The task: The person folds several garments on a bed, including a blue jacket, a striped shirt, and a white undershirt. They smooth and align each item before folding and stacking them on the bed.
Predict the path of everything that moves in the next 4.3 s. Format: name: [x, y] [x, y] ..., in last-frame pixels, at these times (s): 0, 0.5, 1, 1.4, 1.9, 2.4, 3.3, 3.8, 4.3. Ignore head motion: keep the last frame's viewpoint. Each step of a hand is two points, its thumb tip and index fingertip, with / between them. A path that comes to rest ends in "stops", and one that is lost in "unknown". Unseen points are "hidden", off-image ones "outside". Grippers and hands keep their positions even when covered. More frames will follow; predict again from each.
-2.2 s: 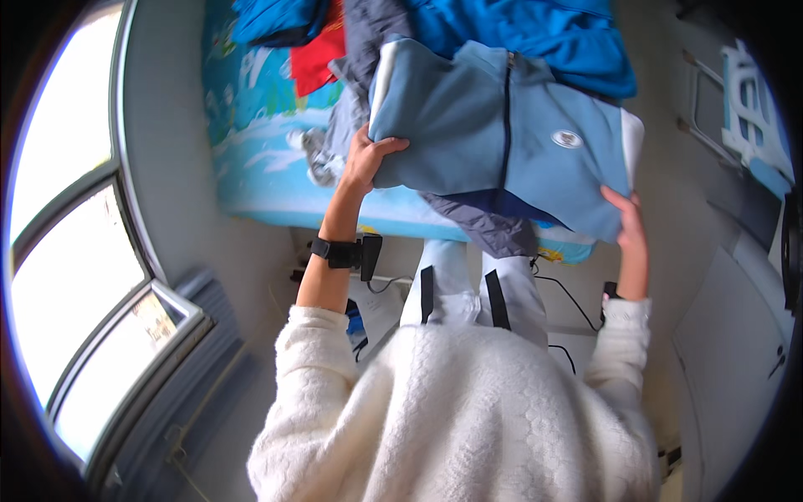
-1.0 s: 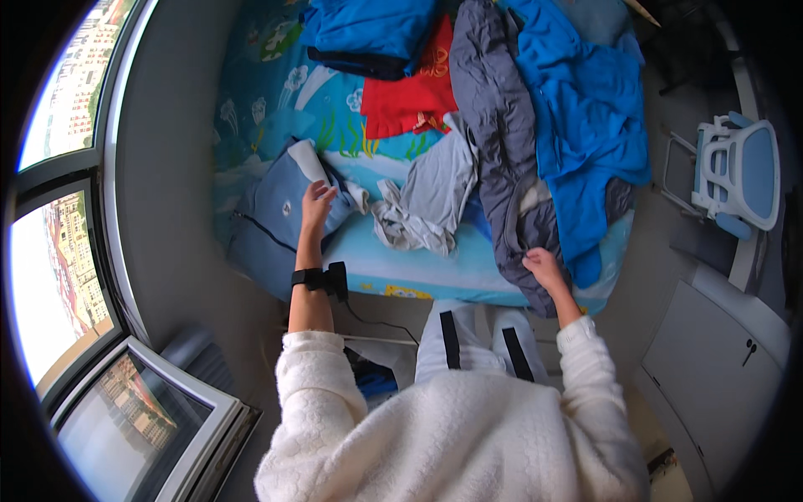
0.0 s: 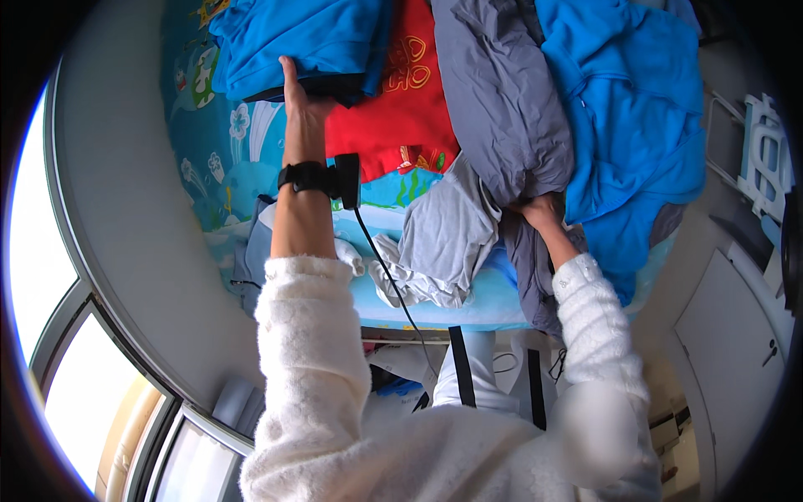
bright blue fleece top: [301, 40] [301, 40] [292, 44] [349, 182] [382, 244] [356, 296] [349, 287] [335, 275] [399, 290]
brown and white striped shirt: hidden hidden hidden hidden hidden hidden [372, 270] [355, 297] [362, 251]
black printed shirt: [320, 87] [320, 87] [286, 90] [364, 283] [419, 325] [379, 352] stops
left hand: [286, 59]/[319, 66] [314, 80]/[314, 88] [326, 77]/[321, 75] [388, 267]/[372, 247] [425, 315]/[411, 310] [382, 342]/[379, 335] [371, 306]/[366, 295] [375, 332]/[367, 318] [373, 318]/[383, 302]
right hand: [506, 207]/[529, 181] [507, 203]/[523, 176] [505, 205]/[522, 176] [517, 193]/[527, 170] [506, 249]/[513, 230] [400, 301]/[369, 282] [408, 289]/[385, 247] [390, 274]/[389, 250] [378, 278]/[377, 219]

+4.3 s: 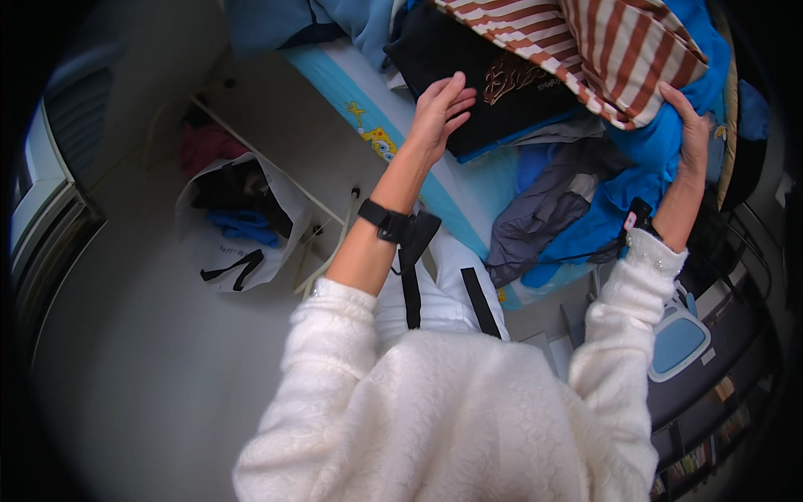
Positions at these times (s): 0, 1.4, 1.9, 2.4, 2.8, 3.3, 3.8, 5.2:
bright blue fleece top: [678, 107] [659, 118] [638, 87] [638, 144] [659, 92] [656, 80] [747, 150] [772, 182]
brown and white striped shirt: [602, 50] [603, 79] [583, 71] [594, 148] hidden hidden hidden hidden
black printed shirt: [489, 82] [498, 70] [502, 65] [573, 55] [590, 65] [583, 68] [666, 115] [686, 120]
blue jacket with navy panels: [514, 138] [514, 138] [514, 138] [514, 138] [514, 138] [514, 138] [523, 59] [484, 83]
left hand: [459, 78]/[459, 81] [456, 19]/outside [478, 31]/[457, 25] [544, 92]/[504, 56] [572, 90]/[562, 47] [555, 134]/[562, 96] [478, 52]/[469, 41] [304, 257]/[323, 211]
right hand: [664, 87]/[664, 74] [625, 128]/[634, 125] [593, 117]/[622, 103] [627, 100]/[648, 88] [615, 101]/[635, 85] [611, 90]/[623, 83] [708, 160]/[698, 150] [726, 148]/[733, 148]

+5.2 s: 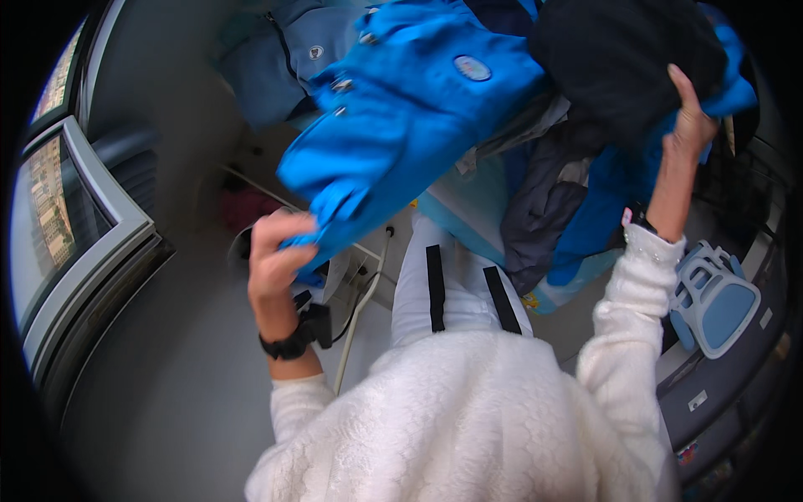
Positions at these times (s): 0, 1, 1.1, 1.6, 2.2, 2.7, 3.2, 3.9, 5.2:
bright blue fleece top: [731, 75] outside stops
blue jacket with navy panels: [414, 113] [439, 372] [479, 354] [581, 432] [603, 225] [573, 178] [569, 211] [591, 217] [600, 186]
left hand: [307, 251]/[315, 222] [247, 491]/[236, 477] [240, 468]/[230, 454] outside [678, 78]/[707, 62] [488, 215]/[478, 180] [491, 259]/[486, 243] [534, 129]/[531, 92] [363, 70]/[346, 65]
right hand: [664, 69]/[677, 66] [650, 348]/[668, 331] [680, 389]/[708, 374] [644, 483]/[650, 486] [721, 300]/[738, 303] [571, 275]/[590, 270] [584, 302]/[585, 303] [623, 188]/[638, 169] [551, 298]/[552, 292]

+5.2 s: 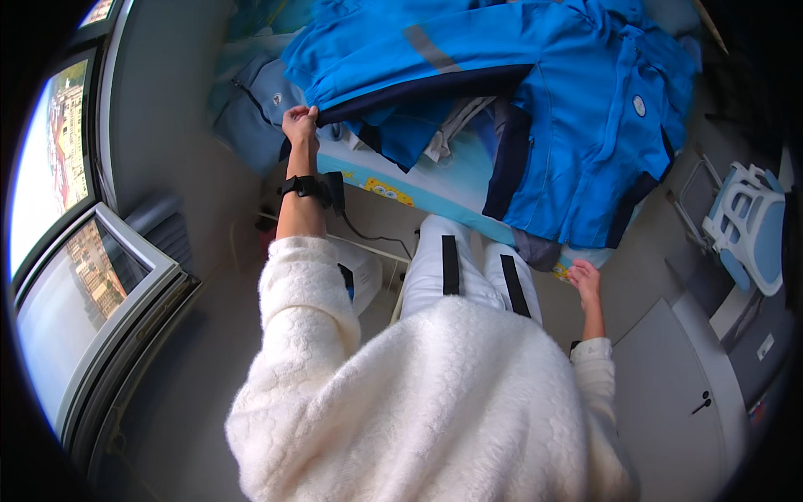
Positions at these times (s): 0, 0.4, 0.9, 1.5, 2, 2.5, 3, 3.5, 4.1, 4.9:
blue jacket with navy panels: [583, 132] [584, 139] [585, 143] [570, 152] [551, 155] [561, 148] [554, 168] [556, 172] [557, 169] [565, 163]
left hand: [317, 103]/[303, 104] [314, 105]/[314, 102] [312, 99]/[306, 87] [467, 184]/[453, 164] [434, 194]/[426, 186] [435, 205]/[430, 201] [426, 221]/[419, 217] [429, 221]/[424, 217] [434, 222]/[429, 216] [446, 225]/[442, 216]
right hand: [573, 267]/[574, 261] [582, 275]/[582, 268] [590, 287]/[590, 280] [585, 277]/[587, 270] [581, 271]/[586, 265] [585, 232]/[594, 229] [581, 271]/[581, 271] [582, 273]/[582, 271] [583, 274]/[584, 271] [591, 274]/[592, 271]

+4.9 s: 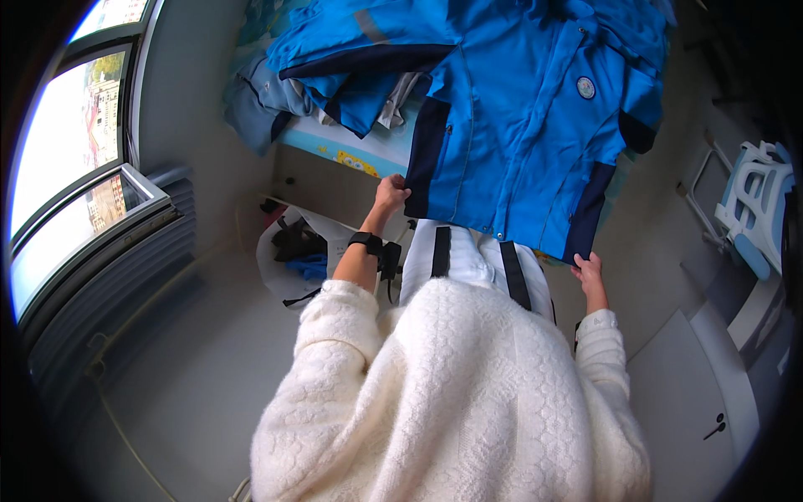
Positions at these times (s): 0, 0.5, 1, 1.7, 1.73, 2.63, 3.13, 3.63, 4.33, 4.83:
blue jacket with navy panels: [527, 125] [526, 128] [523, 130] [535, 111] [537, 111] [538, 89] [534, 84] [531, 87] [545, 98] [530, 121]
left hand: [407, 191]/[405, 184] [408, 190]/[405, 185] [402, 194]/[399, 189] [545, 43]/[550, 29] [555, 39]/[559, 22] [547, 36]/[555, 31] [551, 12]/[558, 12] [480, 16]/[487, 21] [486, 1]/[508, 4] [479, 67]/[493, 64]
right hand: [575, 254]/[577, 251] [575, 253]/[579, 250] [569, 257]/[580, 251] [555, 81]/[552, 79] [552, 75]/[549, 72] [562, 37]/[557, 40] [557, 45]/[552, 54] [551, 92]/[574, 95] [641, 111]/[627, 100] [593, 188]/[606, 183]

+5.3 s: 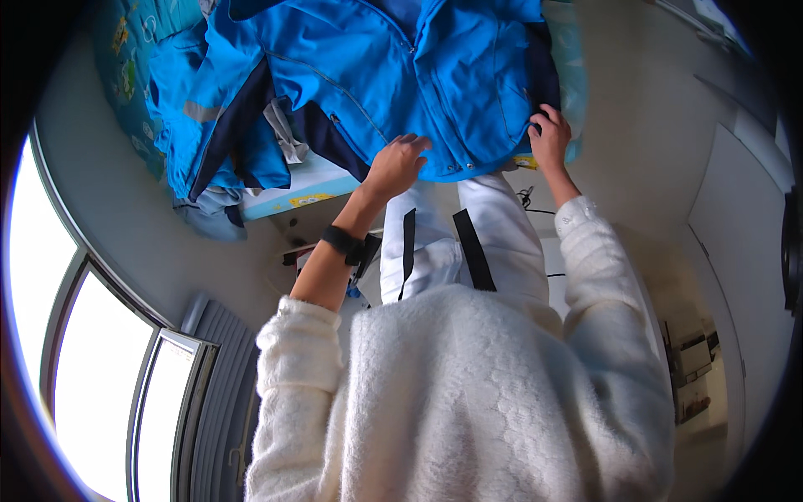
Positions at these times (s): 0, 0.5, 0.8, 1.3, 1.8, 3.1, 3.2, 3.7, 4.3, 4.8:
blue jacket with navy panels: [414, 75] [419, 75] [424, 73] [409, 75] [387, 79] [406, 50] [406, 50] [397, 50] [407, 58] [415, 76]
left hand: [423, 161]/[428, 148] [458, 108]/[467, 95] [383, 10]/[376, 1] [372, 118]/[320, 107] [252, 182]/[286, 154] [348, 238]/[349, 233] [350, 220]/[353, 214] [345, 186]/[348, 176] [318, 86]/[327, 80] [353, 123]/[357, 120]
right hand: [534, 127]/[535, 115] [535, 109]/[535, 107] [577, 6]/[555, 17] outside outside [564, 122]/[562, 119] [574, 79]/[570, 76] outside [494, 48]/[472, 38] [549, 118]/[551, 110]

